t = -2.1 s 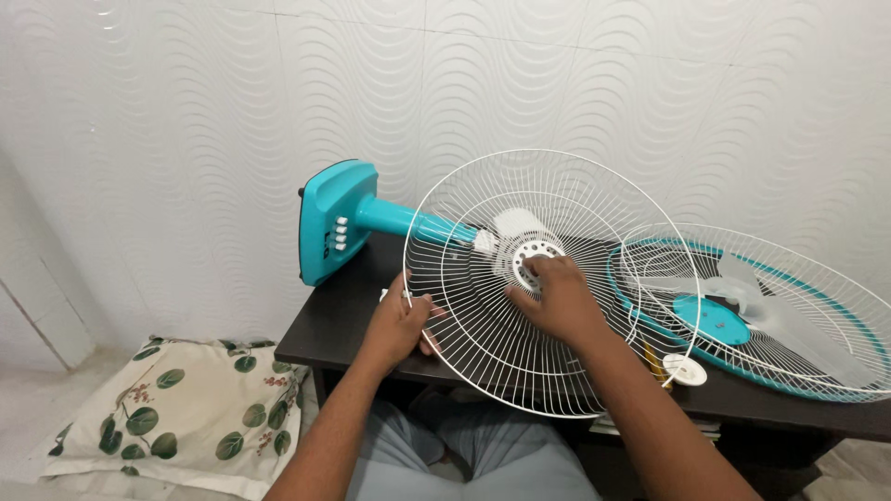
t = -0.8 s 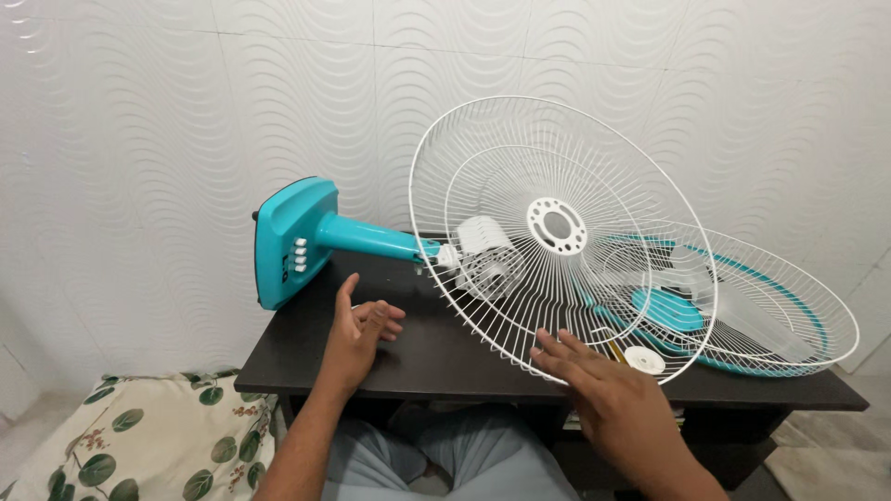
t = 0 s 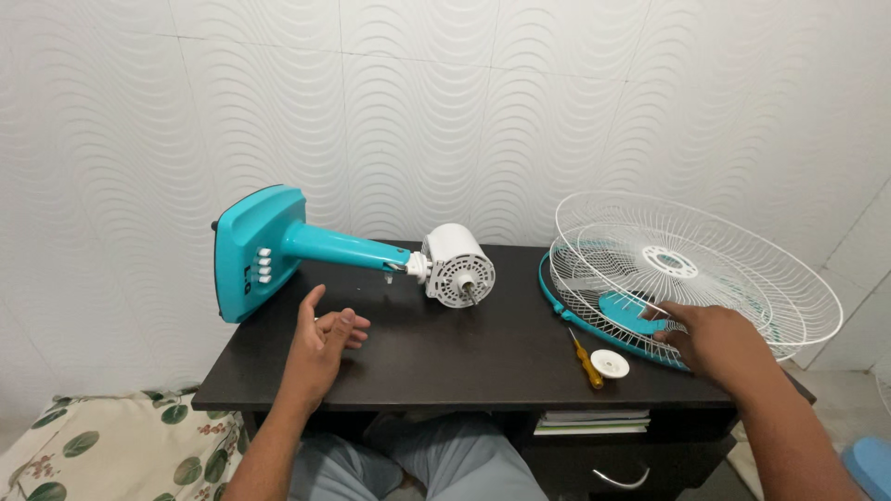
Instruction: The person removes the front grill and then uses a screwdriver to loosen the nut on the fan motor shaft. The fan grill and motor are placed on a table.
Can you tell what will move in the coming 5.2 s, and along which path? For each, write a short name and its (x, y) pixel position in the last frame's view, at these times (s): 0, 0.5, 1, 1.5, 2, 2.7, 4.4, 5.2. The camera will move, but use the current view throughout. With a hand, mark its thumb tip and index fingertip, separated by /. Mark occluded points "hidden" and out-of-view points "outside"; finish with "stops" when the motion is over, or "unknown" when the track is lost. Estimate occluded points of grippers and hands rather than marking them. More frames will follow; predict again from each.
white wire fan grill: (685, 269) (674, 279) stops
white plastic ring nut: (322, 323) (327, 327) (332, 323) (410, 342) (484, 390) (635, 360) stops
left hand: (347, 309)/(323, 287) (353, 317)/(328, 296) (327, 333)/(309, 300) (364, 354)/(361, 311) (355, 343)/(351, 317) (353, 342)/(350, 320) stops
right hand: (649, 337)/(646, 312) (636, 326)/(638, 290) (607, 320)/(614, 302) (412, 380)/(406, 339) (478, 405)/(473, 368) (626, 359)/(642, 340) unknown

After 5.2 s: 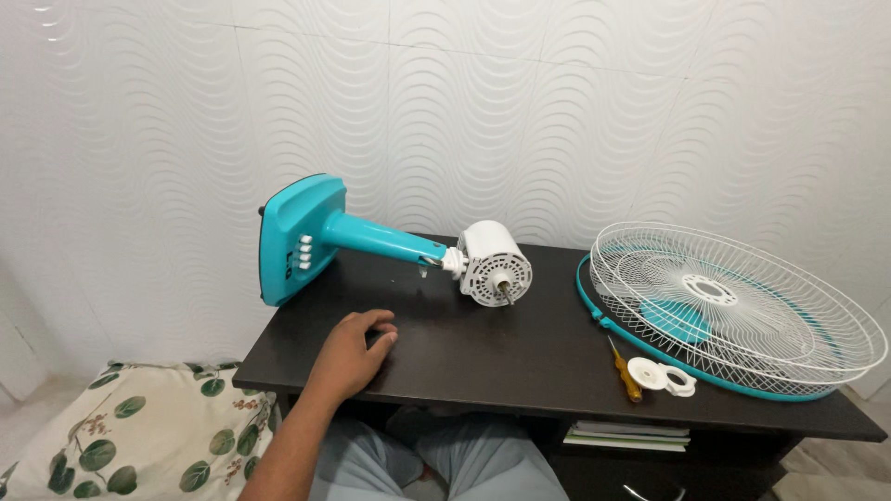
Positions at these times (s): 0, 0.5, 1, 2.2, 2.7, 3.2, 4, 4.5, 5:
yellow-handled screwdriver: (624, 372) (624, 372) (624, 372) (619, 344) (620, 355) (578, 334) (536, 316) (535, 318) (529, 320)
teal fan body with white motor: (381, 242) (381, 242) (381, 242) (364, 259) stops
left hand: (391, 336)/(389, 315) (393, 339)/(391, 318) (399, 339)/(397, 318) (497, 294)/(437, 296) (498, 293)/(442, 295) (497, 290)/(443, 296) stops

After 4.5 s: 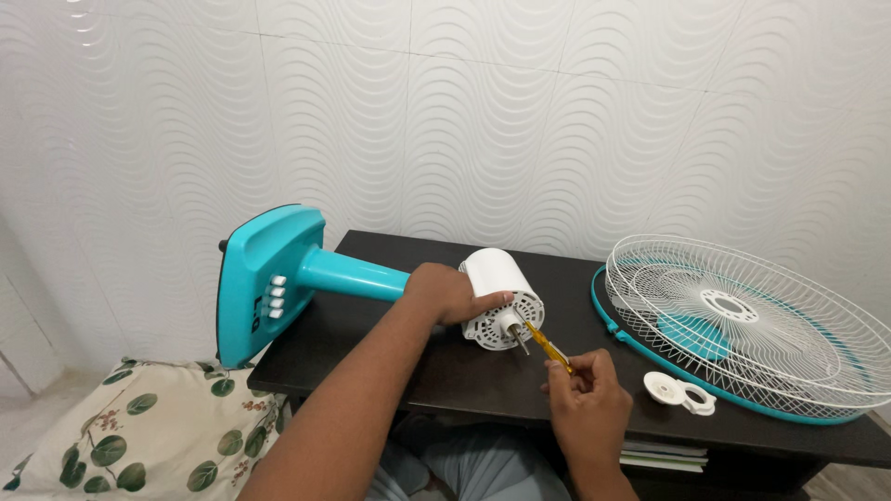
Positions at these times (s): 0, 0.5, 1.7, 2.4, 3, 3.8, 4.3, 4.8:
yellow-handled screwdriver: (547, 347) (541, 347) (536, 330) (541, 338) (545, 334) stops
right hand: (556, 362)/(564, 369) (551, 343)/(538, 357) (538, 334)/(533, 333) (531, 336)/(538, 336) (537, 323)/(543, 328) (535, 329)/(539, 318) (531, 331)/(534, 320) (537, 331)/(545, 329)

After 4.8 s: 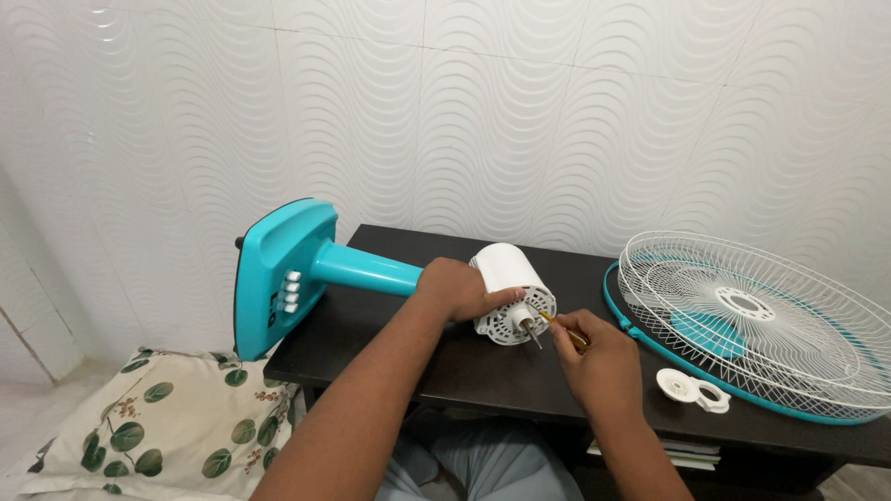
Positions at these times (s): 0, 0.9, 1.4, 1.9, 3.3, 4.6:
yellow-handled screwdriver: (562, 330) (560, 327) (552, 322) (558, 333) (560, 328) (566, 285)
right hand: (551, 325)/(560, 324) (551, 320)/(553, 316) (549, 330)/(552, 315) (544, 332)/(548, 315) (548, 330)/(551, 313) (527, 301)/(538, 304)

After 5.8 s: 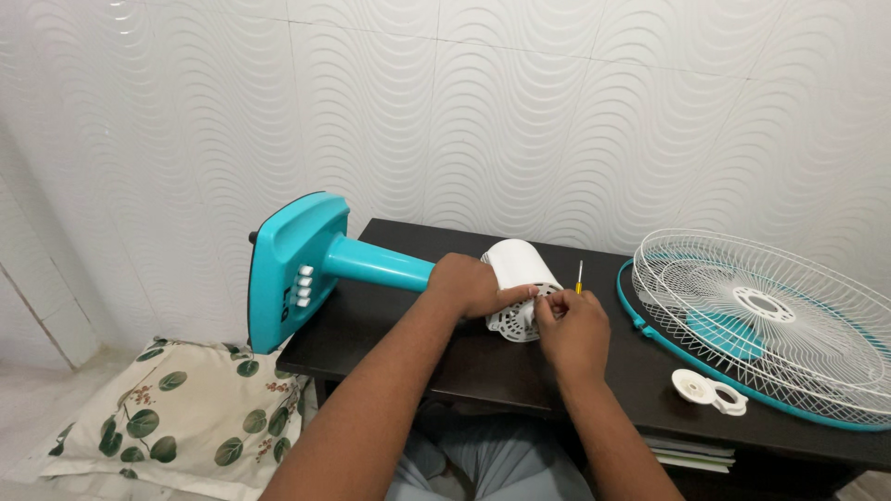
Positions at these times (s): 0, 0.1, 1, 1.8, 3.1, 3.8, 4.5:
yellow-handled screwdriver: (579, 288) (580, 286) (577, 290) (579, 293) (576, 287) (715, 389) (731, 376)
round white plastic cap: (693, 385) (693, 385) (693, 385) (693, 385) (693, 385) (685, 379) (677, 358)
right hand: (539, 300)/(548, 305) (539, 301)/(548, 301) (539, 299)/(547, 306) (535, 300)/(549, 311) (537, 300)/(548, 304) (668, 391)/(683, 377) (687, 389)/(700, 389)

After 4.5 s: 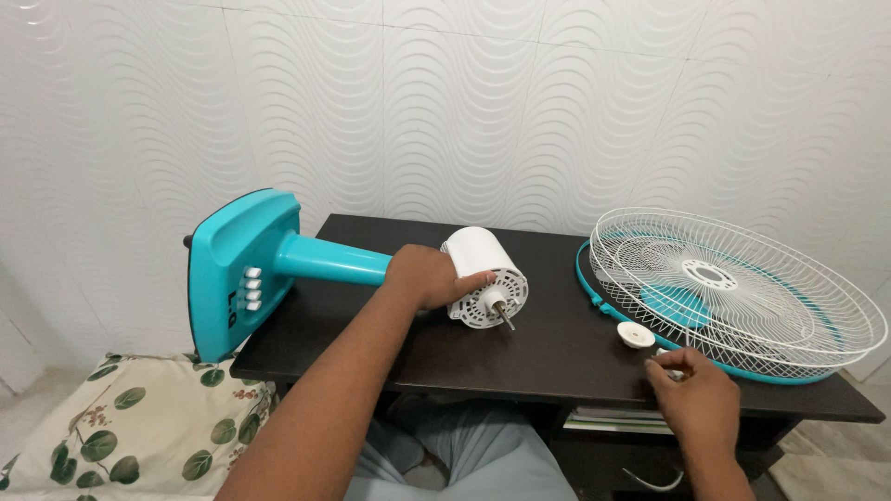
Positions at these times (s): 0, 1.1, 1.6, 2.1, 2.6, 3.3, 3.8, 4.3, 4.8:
yellow-handled screwdriver: (686, 348) hidden hidden (728, 373) (732, 362) (676, 360) (580, 305) (553, 305) (566, 323)
small metal screw: (650, 358) (674, 366) (678, 367) (678, 368) (677, 367) (627, 370) (550, 327) (548, 322) (547, 316)
right hand: (647, 364)/(659, 363) (670, 364)/(678, 359) (677, 372)/(686, 358) (718, 372)/(706, 349) (675, 362)/(686, 357) (633, 372)/(638, 371) (550, 323)/(556, 322) (545, 310)/(550, 308) (610, 322)/(618, 309)

